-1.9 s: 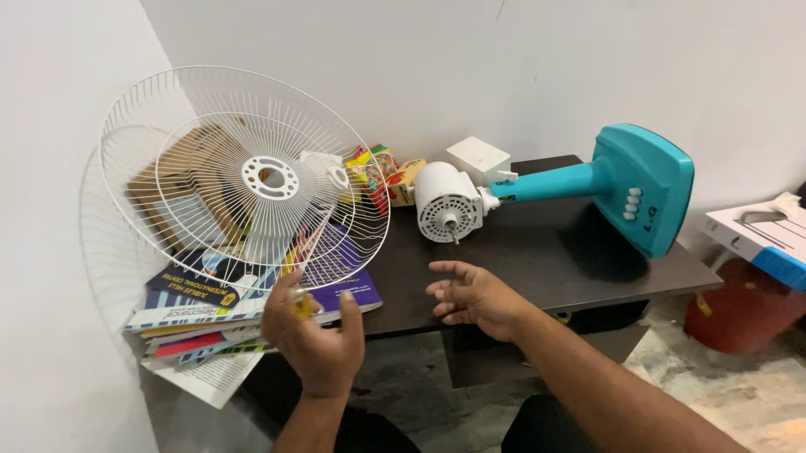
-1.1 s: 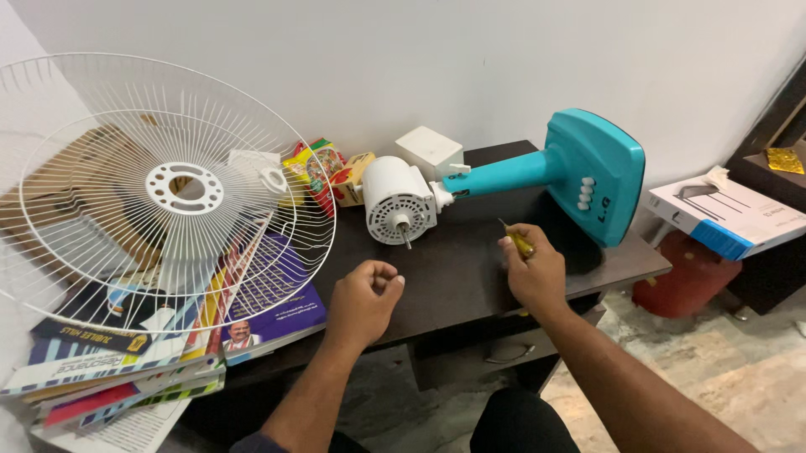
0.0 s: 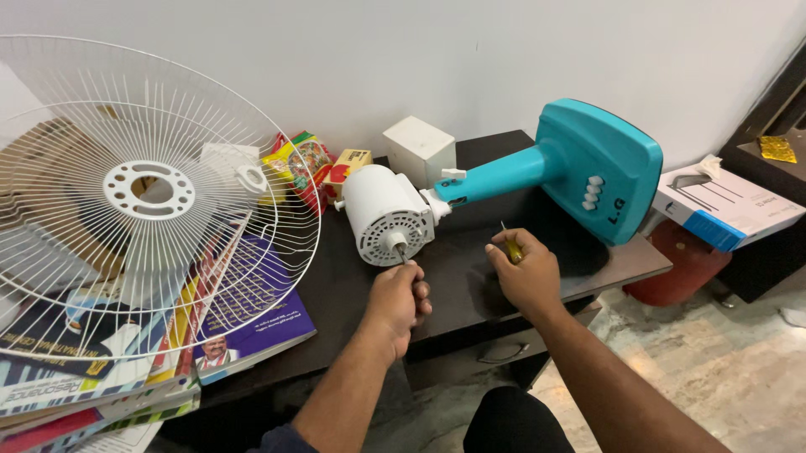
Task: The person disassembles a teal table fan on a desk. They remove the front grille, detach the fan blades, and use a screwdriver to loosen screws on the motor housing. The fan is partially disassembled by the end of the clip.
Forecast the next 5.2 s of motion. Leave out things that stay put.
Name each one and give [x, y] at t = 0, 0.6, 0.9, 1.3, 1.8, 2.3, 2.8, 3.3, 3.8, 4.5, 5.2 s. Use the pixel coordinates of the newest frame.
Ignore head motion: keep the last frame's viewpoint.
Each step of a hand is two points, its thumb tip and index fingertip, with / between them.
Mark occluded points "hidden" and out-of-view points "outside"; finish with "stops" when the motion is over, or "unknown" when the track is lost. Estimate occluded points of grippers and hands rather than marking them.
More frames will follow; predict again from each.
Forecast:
yellow-handled screwdriver: [511, 249] [499, 236] [501, 234] [470, 242] [435, 269] [432, 273] [432, 272] [439, 270] [442, 266] stops
left hand: [413, 265]/[422, 278] [385, 285]/[373, 280] [390, 287]/[364, 254] [386, 280]/[344, 234] [391, 284]/[356, 227] [380, 280]/[355, 239] stops
right hand: [489, 247]/[497, 242] [503, 246]/[488, 243] [500, 249]/[491, 231] [470, 261]/[464, 239] [438, 268]/[430, 280] [435, 272]/[428, 284] [431, 271]/[431, 284] [441, 265]/[440, 279] [444, 263]/[442, 276] stops

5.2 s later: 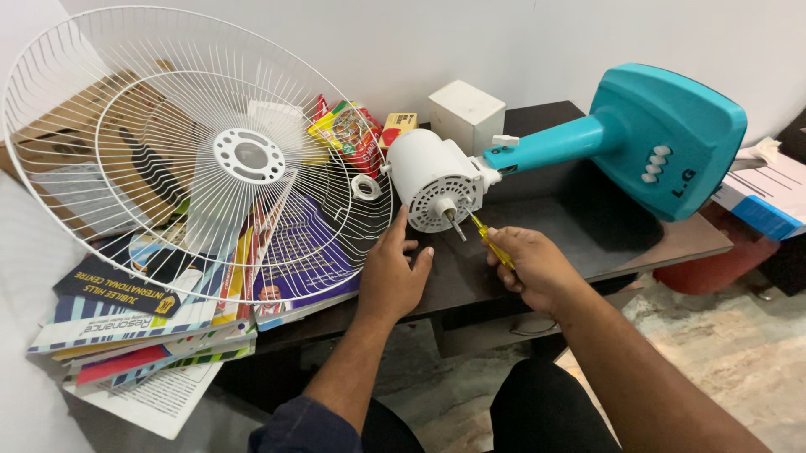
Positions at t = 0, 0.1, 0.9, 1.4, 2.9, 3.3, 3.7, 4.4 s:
left hand: [431, 252]/[402, 207] [433, 255]/[399, 203] [442, 264]/[400, 204] [443, 266]/[401, 204] [507, 262]/[498, 280] [496, 265]/[496, 275] [495, 257]/[494, 274] [489, 257]/[492, 273]
right hand: [493, 232]/[487, 246] [497, 228]/[488, 243] [485, 233]/[494, 242] [486, 234]/[503, 233] [482, 235]/[481, 249] [487, 241]/[478, 254] [487, 240]/[483, 247] [483, 231]/[482, 248]

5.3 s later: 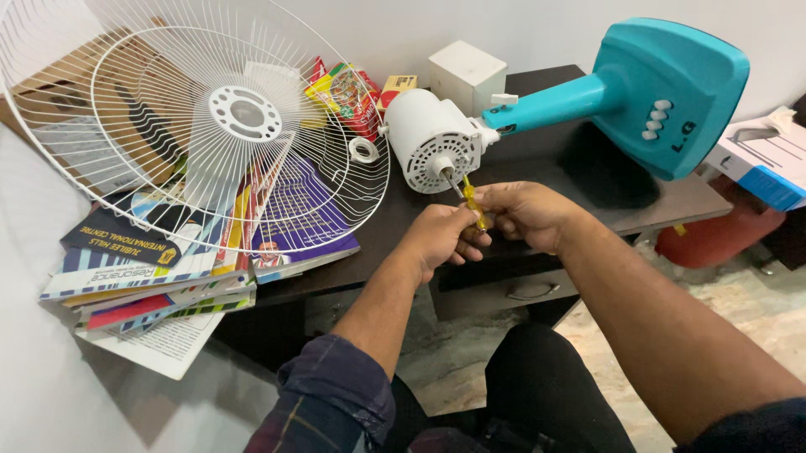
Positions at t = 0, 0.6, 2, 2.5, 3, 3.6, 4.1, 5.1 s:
left hand: [475, 210]/[484, 228] [478, 211]/[488, 228] [482, 216]/[491, 228] [494, 215]/[489, 239] [493, 213]/[491, 237] [491, 212]/[491, 238] [486, 208]/[492, 234] [429, 183]/[458, 174]
right hand: [478, 193]/[472, 205] [483, 195]/[470, 205] [481, 201]/[473, 205] [477, 197]/[479, 208] [480, 193]/[484, 208] [481, 195]/[485, 207] [486, 196]/[484, 217] [495, 193]/[483, 204]

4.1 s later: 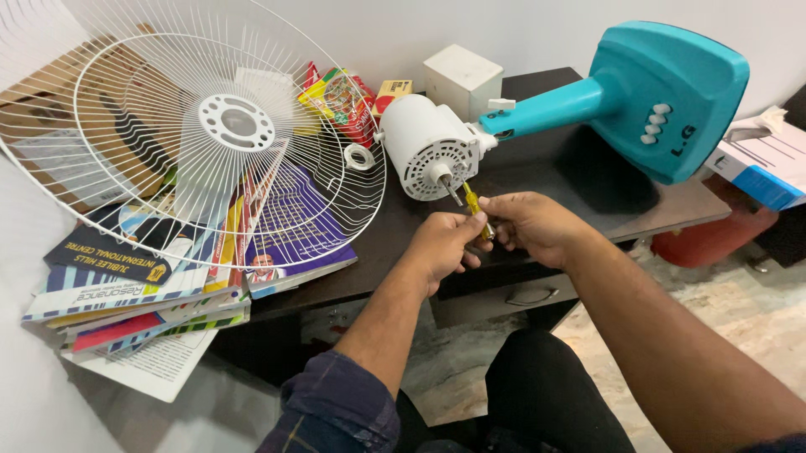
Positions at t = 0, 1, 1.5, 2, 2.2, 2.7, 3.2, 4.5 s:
yellow-handled screwdriver: [474, 205] [486, 203] [489, 197] [490, 201] [487, 201] [490, 202] [486, 200] [485, 194]
left hand: [485, 214]/[491, 240] [427, 190]/[456, 180] [435, 196]/[462, 178] [439, 198]/[463, 176] [440, 199]/[465, 178] [442, 201]/[467, 179] [444, 200]/[468, 181] [448, 199]/[452, 190]
right hand: [484, 202]/[483, 223] [493, 199]/[482, 209] [499, 194]/[489, 207] [498, 197]/[486, 210] [497, 197]/[483, 211] [505, 193]/[486, 202] [498, 192]/[492, 203] [500, 209]/[505, 202]

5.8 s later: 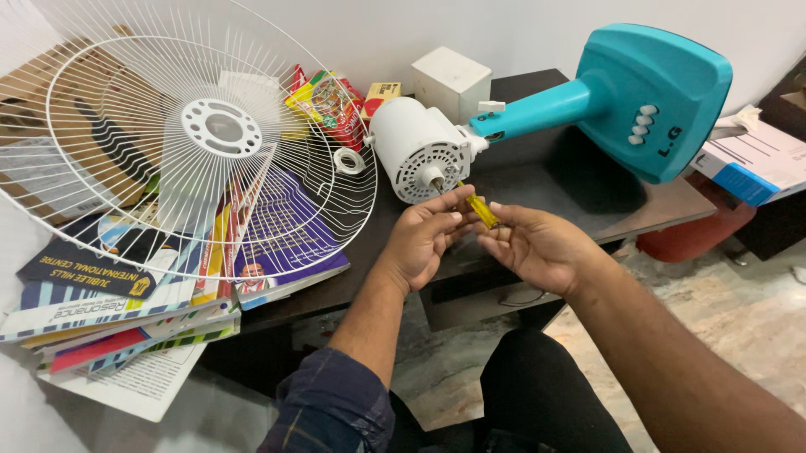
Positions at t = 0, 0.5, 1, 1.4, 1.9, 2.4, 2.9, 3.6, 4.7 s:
yellow-handled screwdriver: [479, 208] [475, 202] [478, 198] [472, 202] [481, 199] [478, 207] [485, 194] [460, 207] [474, 210]
left hand: [456, 215]/[473, 192] [446, 211]/[455, 183] [435, 204]/[437, 185] [439, 199]/[451, 189] [442, 201]/[456, 188] [441, 197]/[454, 187] [444, 200]/[456, 188] [454, 205]/[453, 191] [455, 204]/[453, 187]
right hand: [497, 206]/[482, 212] [489, 214]/[492, 208] [508, 206]/[488, 197] [492, 208]/[480, 209] [499, 206]/[489, 213] [494, 207]/[478, 207] [489, 202]/[482, 206] [469, 215]/[463, 218] [487, 203]/[464, 219]

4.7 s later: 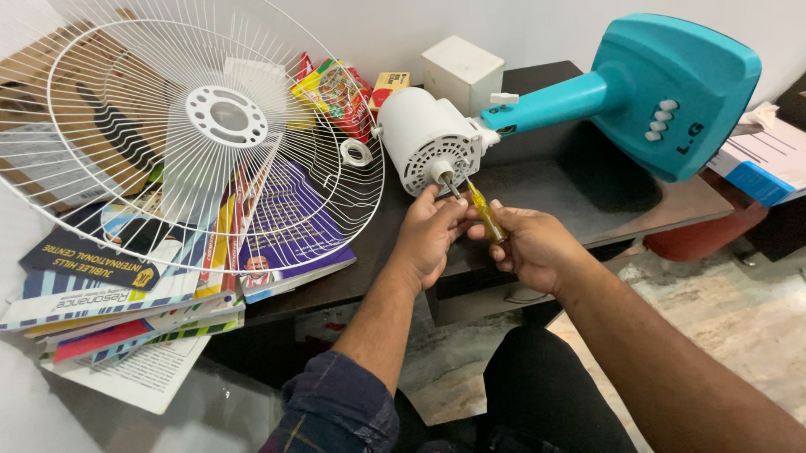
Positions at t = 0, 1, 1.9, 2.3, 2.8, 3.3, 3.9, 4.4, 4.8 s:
yellow-handled screwdriver: [482, 208] [484, 206] [485, 202] [486, 197] [480, 206] [480, 207] [480, 205] [478, 207] [512, 200]
left hand: [462, 201]/[461, 184] [442, 189]/[462, 185] [412, 168]/[465, 170] [414, 169]/[462, 171] [412, 170]/[463, 172] [414, 169]/[463, 170] [417, 169]/[465, 170] stops
right hand: [496, 201]/[472, 216] [491, 195]/[474, 201] [490, 202]/[486, 202] [492, 187]/[489, 198] [486, 205]/[485, 200] [487, 201]/[483, 197] [483, 214]/[476, 204] [487, 216]/[478, 206] [499, 208]/[494, 204]

